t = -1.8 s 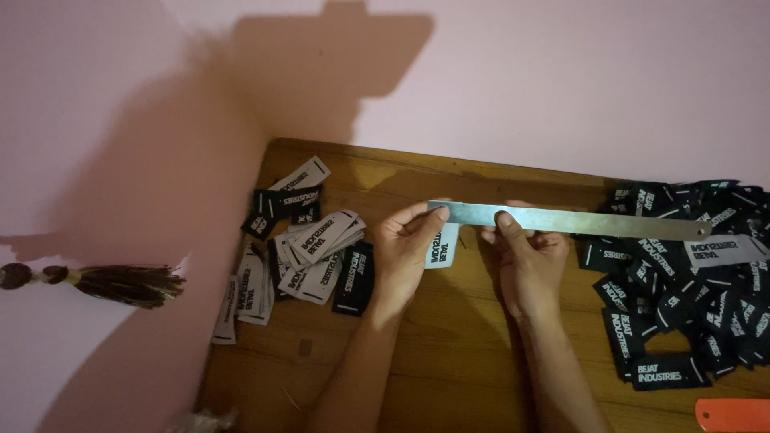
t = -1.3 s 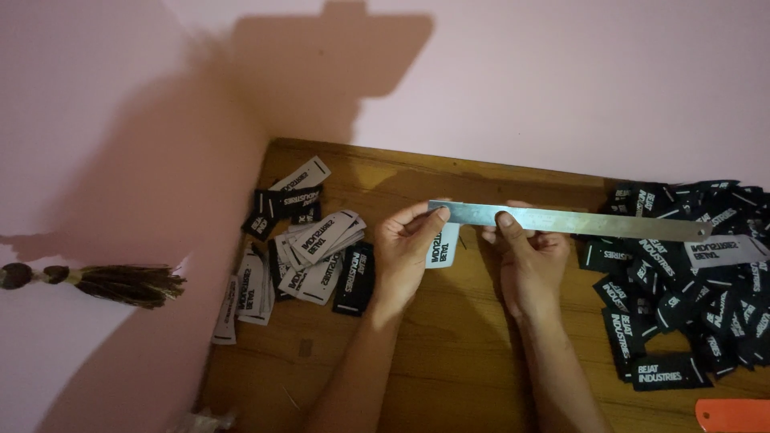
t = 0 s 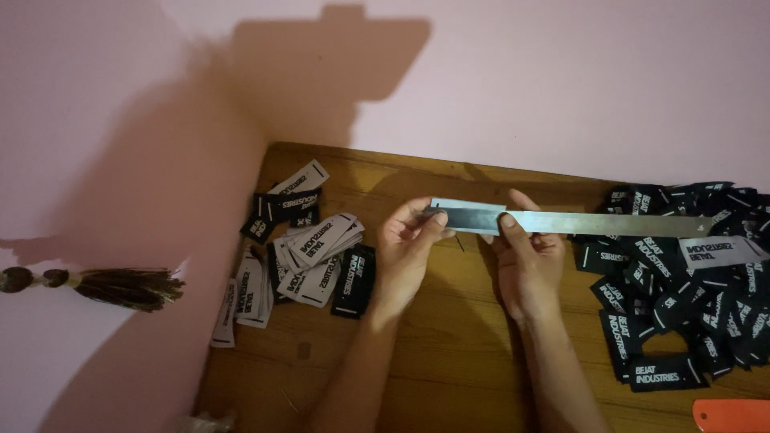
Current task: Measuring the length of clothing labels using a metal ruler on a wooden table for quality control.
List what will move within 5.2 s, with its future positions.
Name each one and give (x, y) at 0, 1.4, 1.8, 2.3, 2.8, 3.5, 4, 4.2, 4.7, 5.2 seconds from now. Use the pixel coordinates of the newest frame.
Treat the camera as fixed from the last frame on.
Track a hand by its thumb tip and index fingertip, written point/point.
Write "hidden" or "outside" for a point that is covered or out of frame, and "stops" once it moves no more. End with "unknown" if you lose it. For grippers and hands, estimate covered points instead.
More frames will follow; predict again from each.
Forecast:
white clothing label: (467, 216) (464, 222) (464, 222) (464, 222) (467, 227) (443, 237) (442, 234) (442, 234) (443, 235) (444, 228)

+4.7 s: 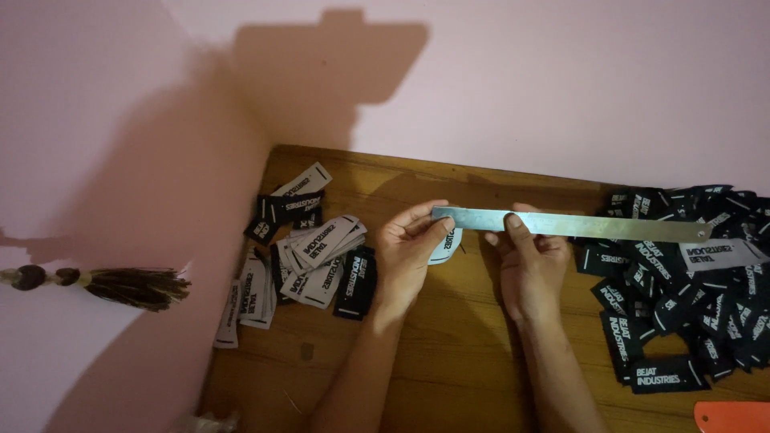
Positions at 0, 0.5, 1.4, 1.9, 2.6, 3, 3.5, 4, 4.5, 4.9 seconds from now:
metal ruler: (570, 225) (572, 224) (583, 221) (579, 225) (581, 227) (580, 227) (582, 228) (573, 222) (567, 245) (511, 234)
white clothing label: (445, 237) (446, 229) (450, 224) (447, 215) (445, 214) (444, 214) (446, 215) (454, 220) (455, 268) (555, 265)
left hand: (454, 223)/(444, 200) (450, 222)/(439, 192) (424, 211)/(443, 197) (443, 230)/(441, 186) (439, 223)/(437, 187) (439, 224)/(436, 187) (439, 224)/(437, 187) (448, 221)/(444, 184) (437, 247)/(438, 208) (392, 244)/(398, 217)
right hand: (509, 216)/(513, 204) (503, 216)/(506, 208) (524, 220)/(520, 214) (511, 215)/(513, 207) (506, 217)/(510, 207) (505, 216)/(509, 206) (503, 216)/(508, 207) (489, 228)/(503, 197) (451, 260)/(488, 212) (545, 259)/(578, 239)

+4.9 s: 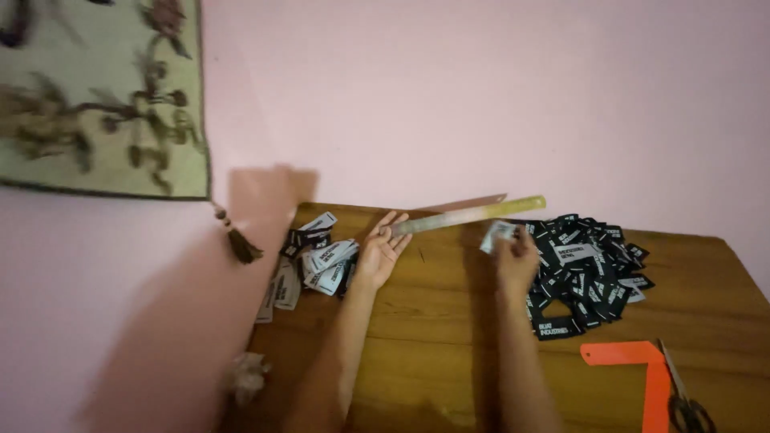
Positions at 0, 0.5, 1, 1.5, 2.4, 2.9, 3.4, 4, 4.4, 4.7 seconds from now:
metal ruler: (467, 215) (427, 180) (413, 184) (490, 288) (493, 258) (512, 249) (515, 244) stops
white clothing label: (498, 237) (529, 212) stops
white clothing label: hidden hidden hidden hidden (337, 265) (423, 235) (426, 236) stops
left hand: (388, 223)/(392, 209) (365, 199)/(366, 189) (353, 197)/(352, 189) (398, 259)/(401, 245) (349, 263)/(348, 261) (416, 236)/(416, 225) (431, 234)/(426, 228) (432, 237)/(435, 229) (432, 236)/(434, 228) (427, 238)/(427, 231)

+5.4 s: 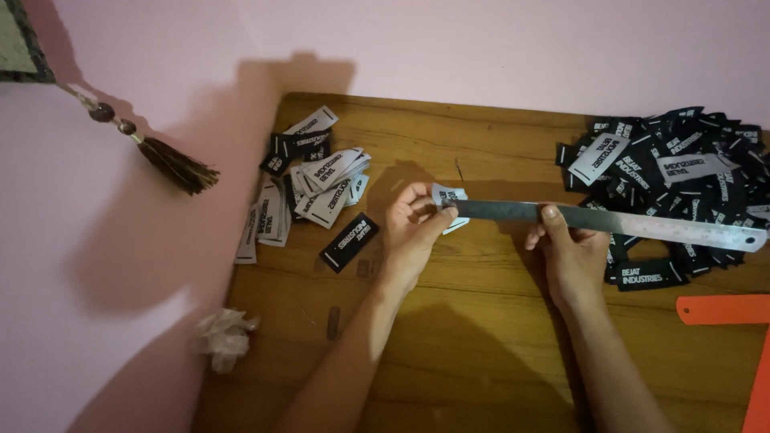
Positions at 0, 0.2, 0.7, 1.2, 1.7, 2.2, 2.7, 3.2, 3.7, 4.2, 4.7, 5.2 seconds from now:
white clothing label: (450, 208) (453, 207) (482, 220) (490, 216) (494, 218) (495, 222) (493, 220) (495, 218) (493, 220) (492, 220) (492, 220) (461, 206)
left hand: (457, 210)/(446, 191) (458, 211)/(442, 185) (481, 223)/(470, 199) (475, 220)/(467, 203) (474, 220)/(471, 207) (471, 217)/(473, 207) (468, 214)/(470, 204) (467, 214)/(467, 205) (465, 212)/(467, 203) (463, 212)/(465, 203) (463, 214)/(464, 201) (463, 221)/(461, 192)
right hand: (546, 205)/(538, 206) (545, 210)/(541, 207) (528, 219)/(523, 194) (522, 215)/(536, 195) (524, 216)/(542, 200) (519, 216)/(532, 203) (520, 219)/(535, 200) (520, 218)/(539, 200) (525, 214)/(541, 198) (526, 212)/(541, 198) (528, 215)/(541, 201) (525, 216)/(535, 202)

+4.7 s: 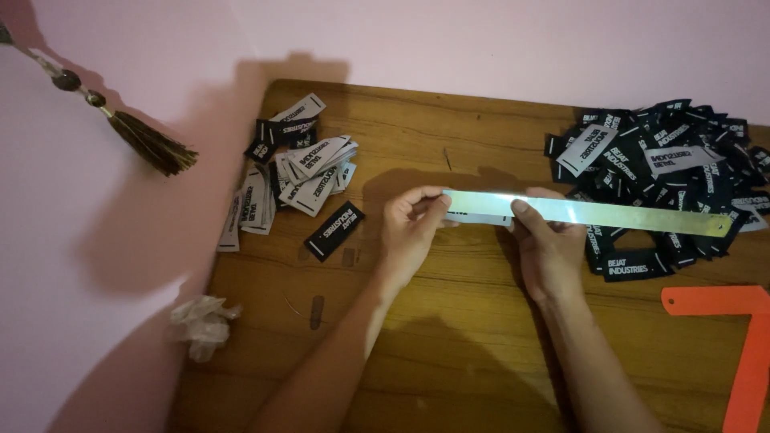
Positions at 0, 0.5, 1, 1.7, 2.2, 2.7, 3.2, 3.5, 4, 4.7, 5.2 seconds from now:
white clothing label: (478, 209) (447, 195) (448, 199) (450, 211) (454, 206) (453, 209) (453, 209) (457, 210) (456, 201) (467, 200) (468, 203)
left hand: (449, 202)/(450, 190) (449, 210)/(448, 181) (462, 204)/(456, 189) (469, 206)/(464, 195) (467, 199)/(462, 188) (461, 196)/(461, 187) (459, 195)/(459, 189) (455, 201)/(451, 188) stops
right hand: (514, 204)/(527, 191) (512, 206)/(521, 192) (515, 197)/(524, 188) (521, 199)/(526, 190) (521, 199)/(528, 191) (518, 203)/(523, 192) (515, 203)/(520, 193) (513, 203)/(518, 192) (524, 201)/(506, 171) (506, 208)/(513, 184) (507, 211)/(511, 177)

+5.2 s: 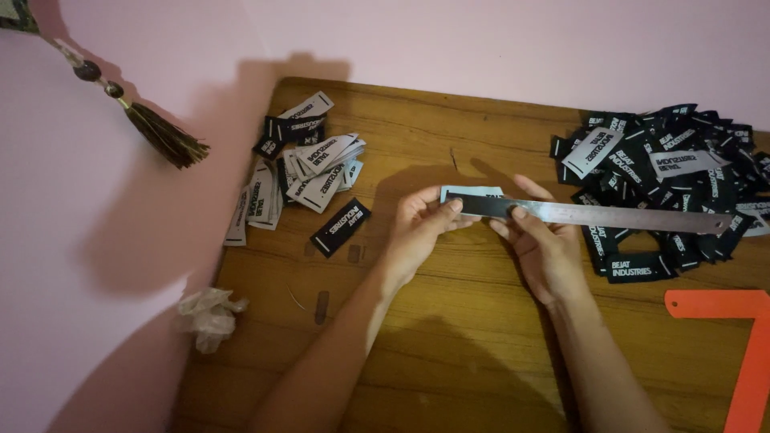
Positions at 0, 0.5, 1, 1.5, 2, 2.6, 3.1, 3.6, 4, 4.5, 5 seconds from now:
metal ruler: (586, 215) (585, 216) (582, 215) (582, 215) (582, 214) (590, 217) (584, 207) (574, 214) (587, 201) (603, 212) (601, 219)
white clothing label: (474, 202) (478, 204) (479, 206) (479, 207) (479, 208) (480, 198) (455, 199) (448, 209) (455, 214) (462, 203) (463, 213)
left hand: (460, 204)/(465, 194) (459, 202)/(463, 190) (458, 199)/(464, 188) (457, 198)/(462, 190) (459, 196)/(463, 188) (460, 190)/(462, 175) (450, 196)/(447, 187) (444, 210)/(439, 193) (454, 222)/(459, 202) (461, 227)/(465, 176) (454, 243)/(468, 185)
right hand: (512, 210)/(517, 177) (512, 210)/(531, 179) (510, 210)/(532, 182) (510, 207)/(531, 185) (508, 208)/(531, 187) (509, 202)/(524, 182) (521, 210)/(533, 198) (519, 222)/(527, 205) (535, 199)/(540, 187) (524, 197)/(530, 189) (521, 201)/(528, 198)

